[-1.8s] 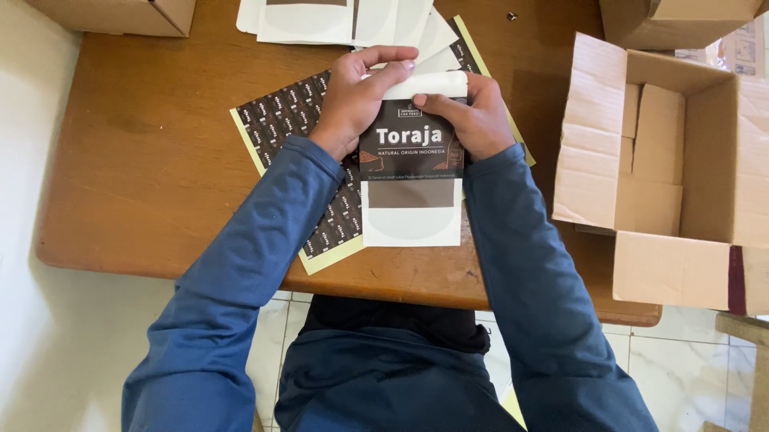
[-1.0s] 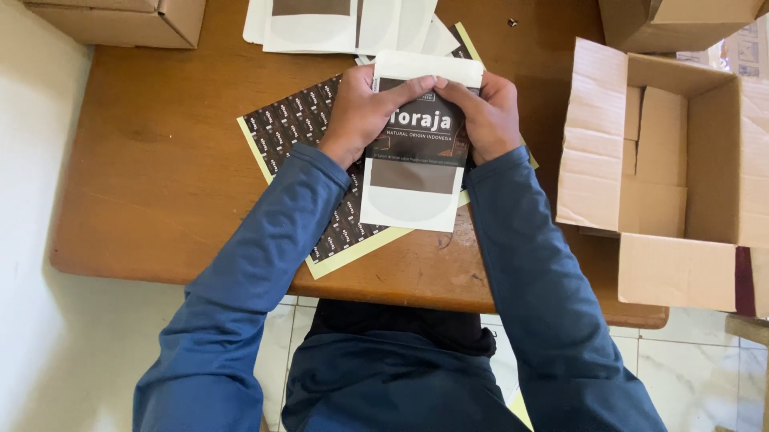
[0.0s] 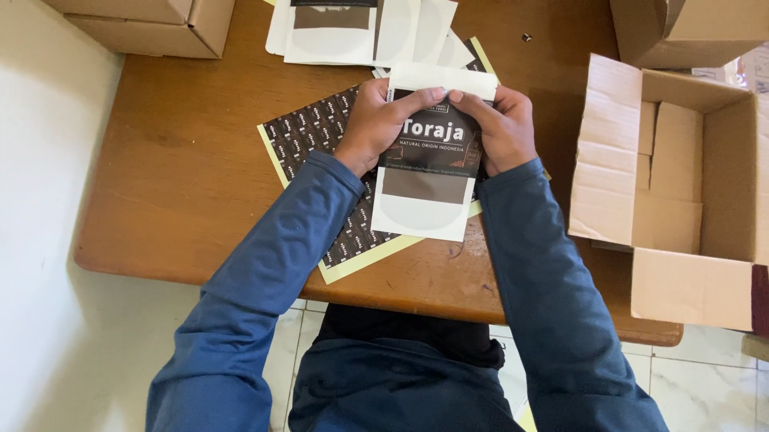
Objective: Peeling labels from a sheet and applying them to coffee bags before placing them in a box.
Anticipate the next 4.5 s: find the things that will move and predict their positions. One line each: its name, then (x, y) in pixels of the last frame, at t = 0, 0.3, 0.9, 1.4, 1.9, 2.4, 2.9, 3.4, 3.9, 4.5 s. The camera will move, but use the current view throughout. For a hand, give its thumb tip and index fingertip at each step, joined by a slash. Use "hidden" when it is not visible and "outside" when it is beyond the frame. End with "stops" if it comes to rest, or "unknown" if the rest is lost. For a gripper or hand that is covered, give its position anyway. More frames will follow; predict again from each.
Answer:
Toraja coffee pouch: (431, 152) (434, 153) (438, 153) (441, 153) (443, 151) (442, 151) (444, 142) (444, 134) (445, 103) (447, 87)
left hand: (440, 94)/(434, 90) (438, 96)/(434, 87) (437, 94)/(435, 88) (439, 92)/(438, 89) (441, 92)/(439, 92) (439, 91)/(438, 88) (427, 76)/(426, 87) (446, 93)/(440, 101) (412, 67)/(421, 96) (416, 64)/(411, 101)
right hand: (452, 95)/(453, 93) (454, 95)/(454, 93) (454, 92)/(456, 91) (457, 91)/(460, 87) (457, 93)/(461, 93) (458, 93)/(460, 88) (467, 86)/(467, 80) (510, 63)/(497, 77) (496, 69)/(467, 77) (452, 89)/(454, 81)

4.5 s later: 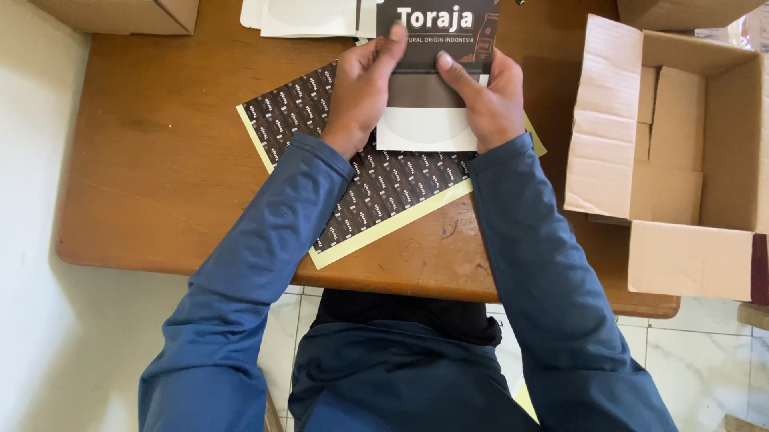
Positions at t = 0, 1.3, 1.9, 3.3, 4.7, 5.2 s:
Toraja coffee pouch: (434, 55) (411, 14) (423, 20) (442, 13) outside (456, 13)
left hand: (399, 30)/(395, 72) (412, 42)/(403, 36) (413, 41)/(413, 42) (428, 61)/(422, 49) (401, 41)/(402, 24) (403, 33)/(392, 90)
right hand: (439, 57)/(441, 49) (490, 50)/(491, 24) (457, 47)/(454, 39) (451, 48)/(449, 44) (495, 41)/(477, 30) (467, 83)/(465, 68)

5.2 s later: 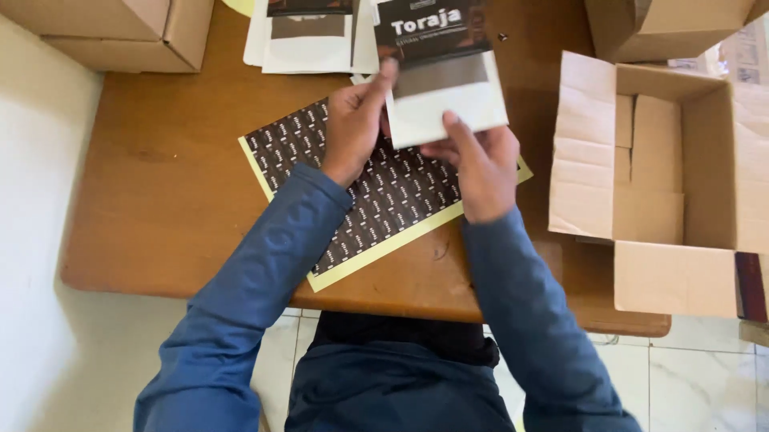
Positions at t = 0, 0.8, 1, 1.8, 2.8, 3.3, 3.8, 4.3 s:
Toraja coffee pouch: (435, 55) (664, 157) (739, 184) (625, 163) stops
left hand: (389, 73)/(381, 122) (562, 148)/(550, 159) (546, 143)/(541, 151) (538, 158)/(527, 139) (457, 99)/(464, 81) (311, 35)/(321, 24) (321, 44)/(276, 14) (319, 49)/(279, 18)
right hand: (449, 115)/(448, 101) (621, 254)/(649, 235) (682, 259)/(694, 253) (591, 221)/(595, 238) (603, 189)/(612, 187) (356, 109)/(369, 74) (338, 92)/(331, 59) (348, 89)/(345, 68)

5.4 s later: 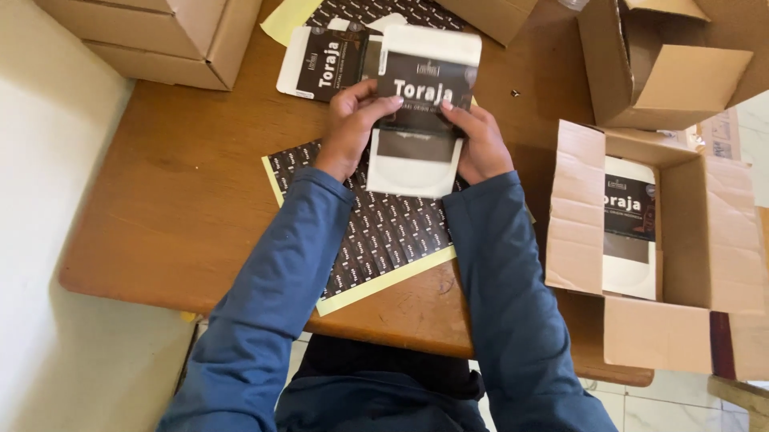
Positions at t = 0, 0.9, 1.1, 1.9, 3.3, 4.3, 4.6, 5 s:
Toraja coffee pouch: (422, 113) (415, 164) (416, 166) (420, 158) (416, 168) (416, 160) stops
left hand: (407, 99)/(400, 88) (420, 115)/(409, 110) (418, 116)/(409, 110) (400, 90)/(400, 115) (419, 114)/(412, 112) (412, 106)/(409, 109) (411, 105)/(410, 107) (407, 98)/(404, 106)
right hand: (436, 99)/(434, 107) (423, 126)/(425, 121) (425, 122)/(425, 116) (437, 109)/(442, 110) (431, 116)/(432, 119) (441, 109)/(440, 110) (441, 107)/(443, 111) (447, 105)/(447, 107)

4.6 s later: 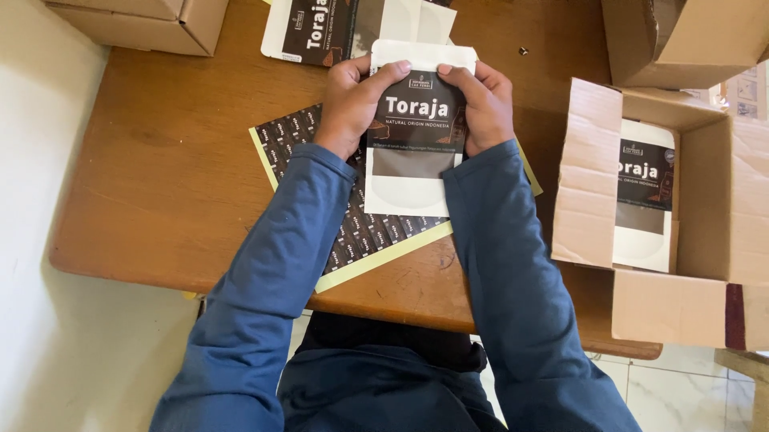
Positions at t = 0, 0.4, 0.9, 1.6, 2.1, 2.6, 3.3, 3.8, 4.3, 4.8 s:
left hand: (407, 65)/(406, 69) (402, 57)/(399, 67) (395, 55)/(395, 55) (394, 58)/(381, 71) (394, 53)/(389, 65) (390, 57)/(380, 71) (410, 67)/(412, 75) (418, 80)/(395, 101) (420, 77)/(416, 80) (413, 72)/(409, 70)
right hand: (441, 68)/(442, 72) (448, 65)/(447, 68) (454, 62)/(461, 77) (462, 60)/(466, 74) (468, 59)/(474, 72) (459, 61)/(459, 73) (440, 71)/(442, 75) (430, 79)/(438, 84) (433, 78)/(437, 81) (433, 77)/(434, 71)

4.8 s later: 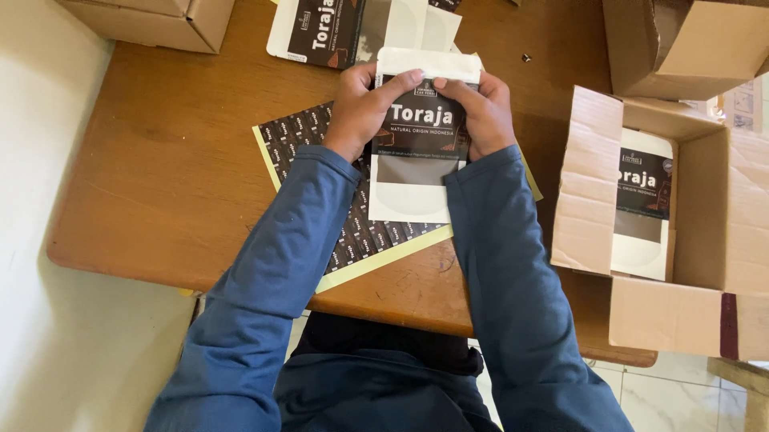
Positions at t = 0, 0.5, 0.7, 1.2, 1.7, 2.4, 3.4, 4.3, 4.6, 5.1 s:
right hand: (437, 81)/(438, 75) (442, 76)/(442, 77) (437, 77)/(440, 78) (439, 77)/(440, 75) (435, 80)/(438, 82) (432, 87)/(441, 94) (440, 82)/(445, 81) (444, 79)/(444, 77) (449, 78)/(447, 77) (455, 74)/(453, 71)

